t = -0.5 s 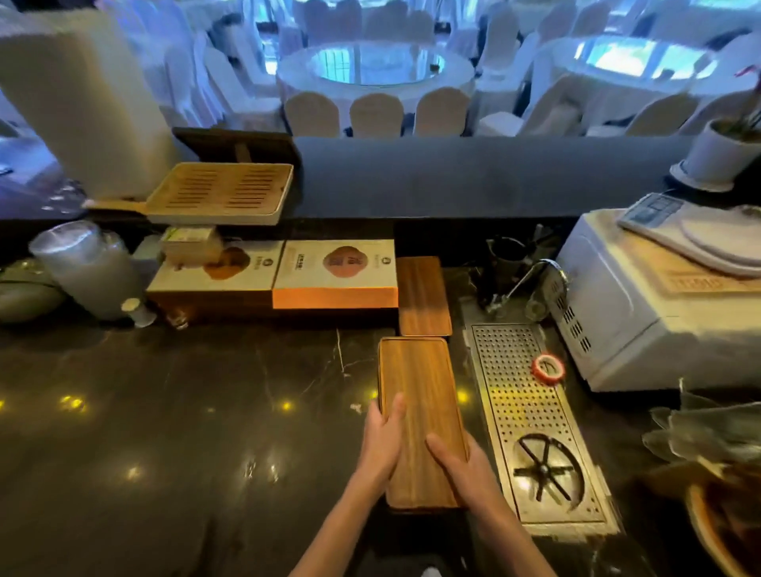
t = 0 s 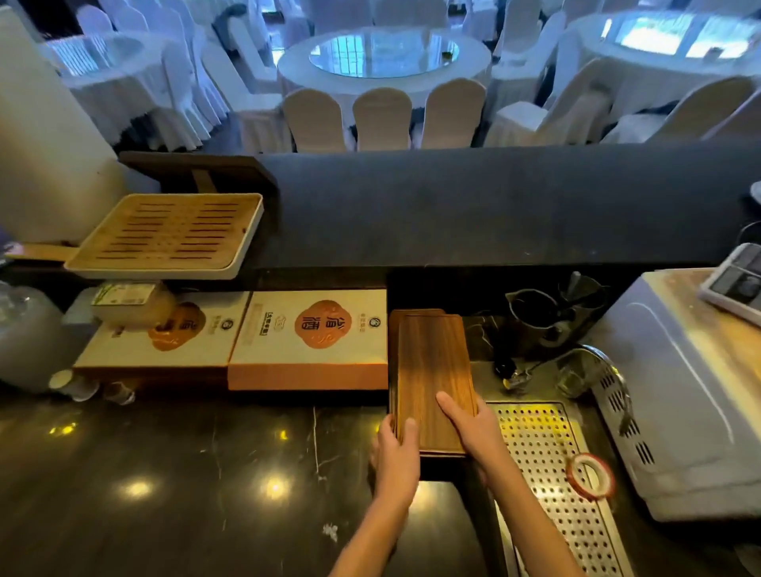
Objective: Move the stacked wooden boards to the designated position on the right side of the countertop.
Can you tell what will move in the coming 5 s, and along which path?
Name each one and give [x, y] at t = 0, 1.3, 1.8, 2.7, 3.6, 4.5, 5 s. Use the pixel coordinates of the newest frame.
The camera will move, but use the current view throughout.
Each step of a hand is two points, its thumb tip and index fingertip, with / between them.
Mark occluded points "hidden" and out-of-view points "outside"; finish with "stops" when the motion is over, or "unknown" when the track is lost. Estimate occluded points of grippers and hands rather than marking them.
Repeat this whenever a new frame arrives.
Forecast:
stack of wooden boards: [433, 381] [421, 349] stops
left hand: [412, 417]/[392, 407] [400, 397]/[410, 399] [402, 392]/[409, 390] [400, 386]/[406, 388] [397, 425]/[412, 385] [387, 386]/[407, 382] unknown
right hand: [437, 395]/[446, 390] [440, 381]/[440, 393] [442, 385]/[436, 388] [433, 375]/[432, 390] [450, 425]/[439, 389] [470, 385]/[438, 395] unknown

